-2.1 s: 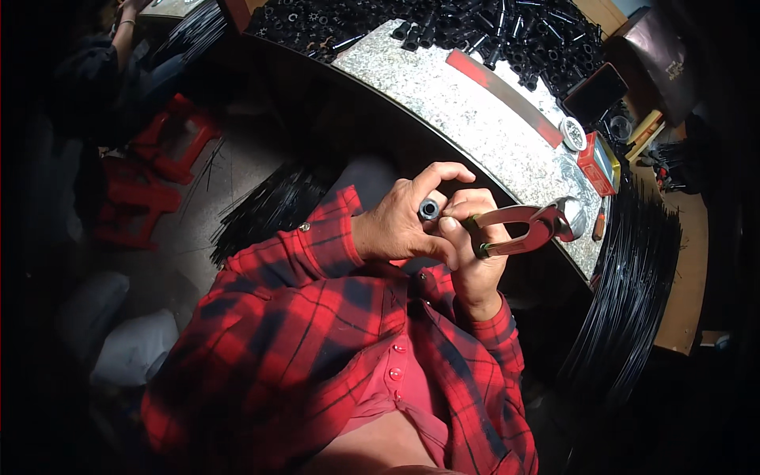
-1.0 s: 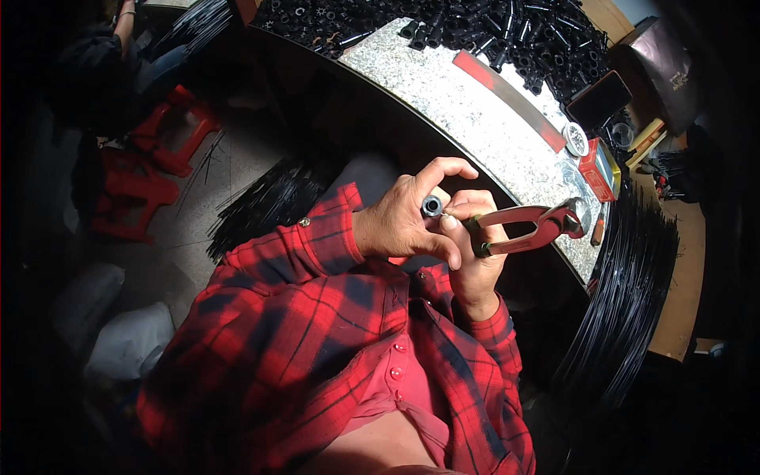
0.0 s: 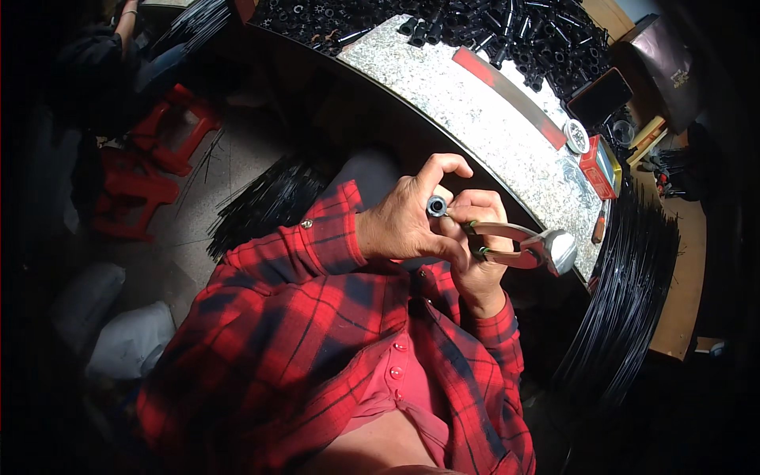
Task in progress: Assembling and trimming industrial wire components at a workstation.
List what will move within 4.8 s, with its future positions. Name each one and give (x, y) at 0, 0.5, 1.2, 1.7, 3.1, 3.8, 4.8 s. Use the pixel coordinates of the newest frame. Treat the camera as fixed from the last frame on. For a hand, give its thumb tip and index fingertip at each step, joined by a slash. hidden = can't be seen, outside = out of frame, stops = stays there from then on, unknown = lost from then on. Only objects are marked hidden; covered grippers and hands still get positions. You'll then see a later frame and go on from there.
green-handled end-cutting pliers: (507, 245) (513, 233) (505, 248) (510, 259) (506, 263) (518, 236) (523, 230)
black plastic runner with attached ribs: (436, 207) (438, 206) (438, 210) (443, 212) (455, 208) (449, 200) (453, 198)
right hand: (445, 217)/(452, 214) (448, 215)/(454, 212) (446, 218)/(453, 215) (446, 220)/(458, 220) (459, 221)/(467, 218) (460, 213)/(466, 207) (465, 208)/(467, 204)

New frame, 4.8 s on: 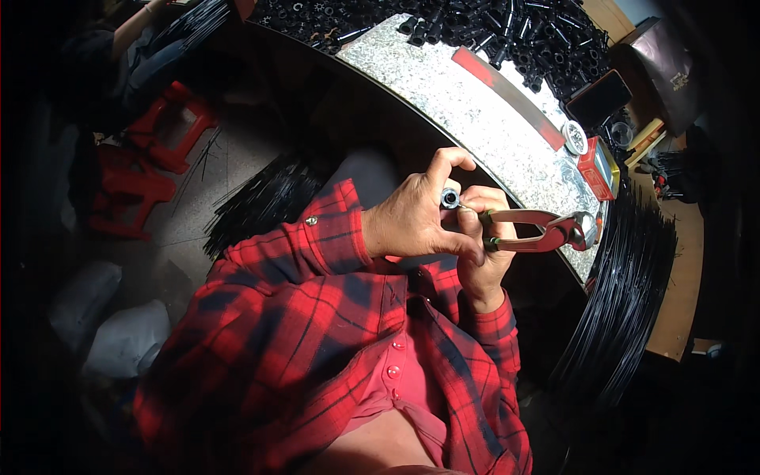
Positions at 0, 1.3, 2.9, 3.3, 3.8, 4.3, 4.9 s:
green-handled end-cutting pliers: (520, 230) (524, 231) (503, 191) (483, 176) (484, 196) (487, 199) (493, 198)
black plastic runner with attached ribs: (450, 198) (454, 199) (415, 183) (404, 148) (414, 149) (422, 155) (420, 157)
left hand: (480, 264)/(468, 164) (483, 264)/(471, 164) (454, 211)/(459, 199) (444, 167)/(442, 168) (448, 160)/(451, 159) (451, 165)/(453, 167) (451, 171)/(453, 167)
right hand: (463, 208)/(465, 204) (467, 209)/(470, 203) (461, 205)/(451, 209) (463, 200)/(466, 178) (493, 203)/(519, 163) (493, 206)/(514, 169) (480, 201)/(487, 175)

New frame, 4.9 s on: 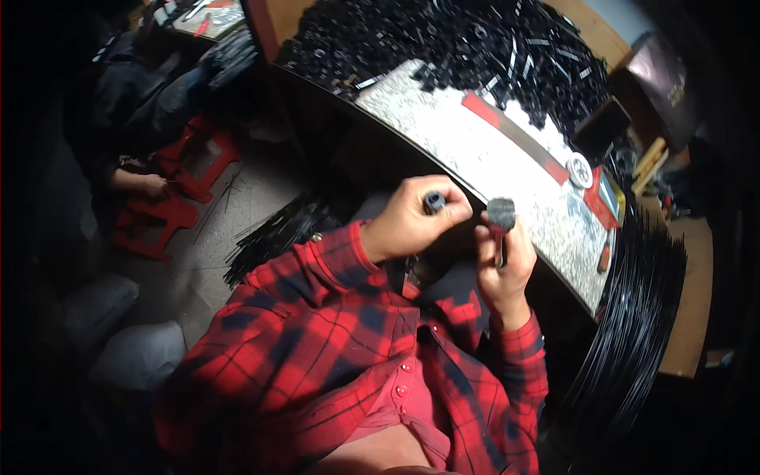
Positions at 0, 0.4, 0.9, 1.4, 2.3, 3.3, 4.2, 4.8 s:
green-handled end-cutting pliers: (500, 237) (483, 235) (500, 226) (503, 229) (499, 242) (484, 278) (496, 280) (478, 279)
black plastic runner with attached ribs: (433, 202) (438, 203) (449, 214) (449, 221) (450, 229) (426, 221) (452, 242) (439, 231)
left hand: (461, 214)/(463, 211) (461, 216)/(456, 213) (479, 256)/(470, 199) (479, 265)/(473, 202) (475, 269)/(472, 200) (461, 283)/(459, 201) (483, 280)/(467, 219) (470, 275)/(462, 209)
right hand: (488, 241)/(493, 217) (460, 229)/(475, 214) (463, 230)/(464, 221) (463, 234)/(466, 224) (460, 240)/(463, 231) (496, 296)/(497, 248) (511, 292)/(516, 253) (497, 298)/(501, 252)

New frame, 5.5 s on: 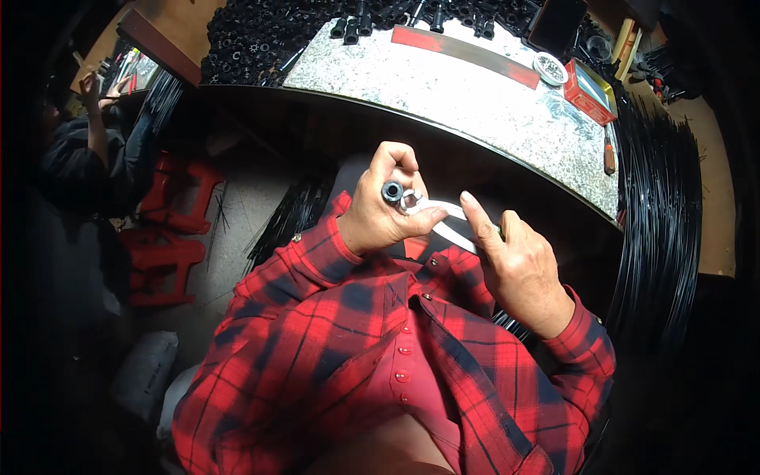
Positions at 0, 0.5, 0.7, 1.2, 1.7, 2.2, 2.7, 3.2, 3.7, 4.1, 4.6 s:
green-handled end-cutting pliers: (457, 224) (503, 159) (520, 123) (540, 133) stops
black plastic runner with attached ribs: (393, 192) (351, 164) (173, 97) hidden hidden hidden hidden hidden hidden hidden hidden
bunch of hinged black metal ribs: hidden hidden hidden hidden hidden hidden (643, 206) (670, 189) (701, 116) (599, 21) (495, 19)
left hand: (441, 219)/(413, 164) (371, 159)/(364, 128) (124, 119)/(177, 68) (190, 115)/(205, 117) (324, 149)/(312, 135) (333, 162)/(330, 147) (337, 166)/(334, 151) (337, 168)/(333, 151) (379, 162)/(378, 134) (429, 79)/(385, 1) (462, 65)/outside
right hand: (492, 246)/(468, 197) (500, 189)/(508, 143) (513, 148)/(531, 123) (638, 206)/(647, 210) (637, 217)/(645, 218) (650, 208)/(657, 214) (627, 206)/(635, 211) (664, 192)/(668, 200) (694, 119)/(695, 140) (619, 50)/(634, 69) (511, 57)/(532, 58)

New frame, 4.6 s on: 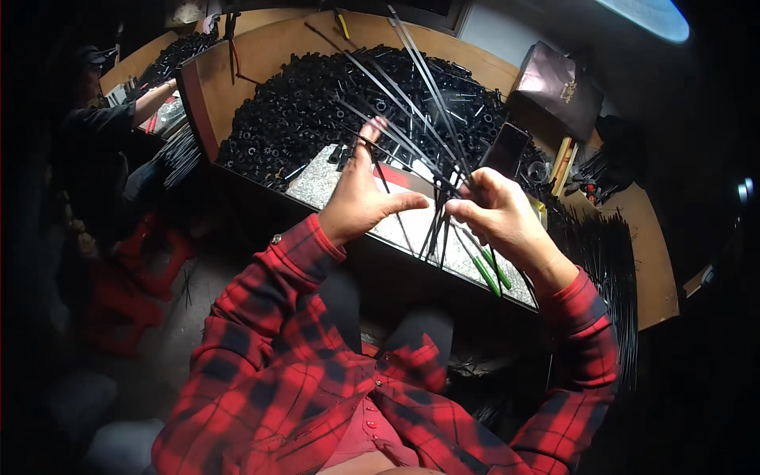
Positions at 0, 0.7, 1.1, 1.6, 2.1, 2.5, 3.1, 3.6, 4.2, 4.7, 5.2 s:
bunch of hinged black metal ribs: (445, 172) (392, 179) (429, 170) (401, 226) (407, 241) (413, 236) (414, 234) (414, 232) (419, 220) (418, 218) hidden
left hand: (420, 204)/(383, 125) (391, 145)/(390, 137) (435, 137)/(439, 132) (408, 247)/(432, 223) (410, 276)/(434, 238) (412, 270)/(427, 222) (411, 273)/(429, 223) (407, 272)/(426, 220) (408, 273)/(429, 224) (405, 273)/(422, 220) unknown
right hand: (451, 199)/(466, 197) (431, 305)/(431, 283) (447, 285)/(438, 280) (396, 293)/(389, 293) (395, 285)/(392, 273) (392, 333)/(388, 324) (464, 284)/(460, 272) (534, 215)/(534, 212) (536, 211)/(535, 206) (461, 193)/(453, 182) (457, 191)/(451, 179)

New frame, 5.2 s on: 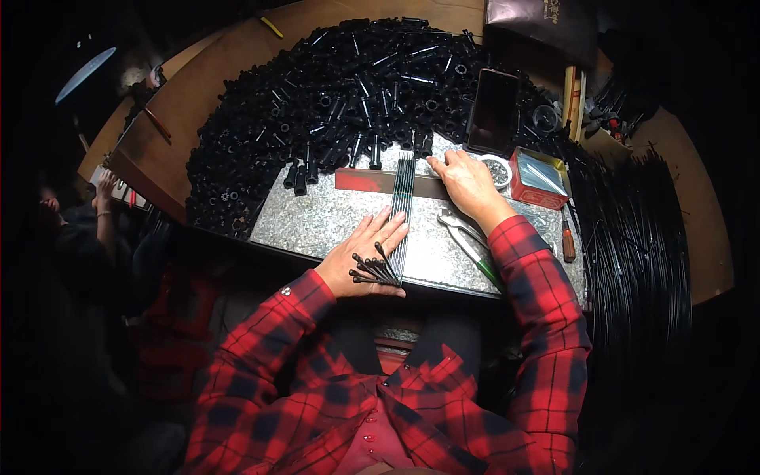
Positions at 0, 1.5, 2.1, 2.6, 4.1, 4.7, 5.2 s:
right hand: (446, 173)/(437, 159) (449, 172)/(448, 168) (449, 172)/(442, 164) (444, 171)/(435, 162) (451, 162)/(441, 156) (446, 167)/(437, 159) (465, 149)/(458, 143)

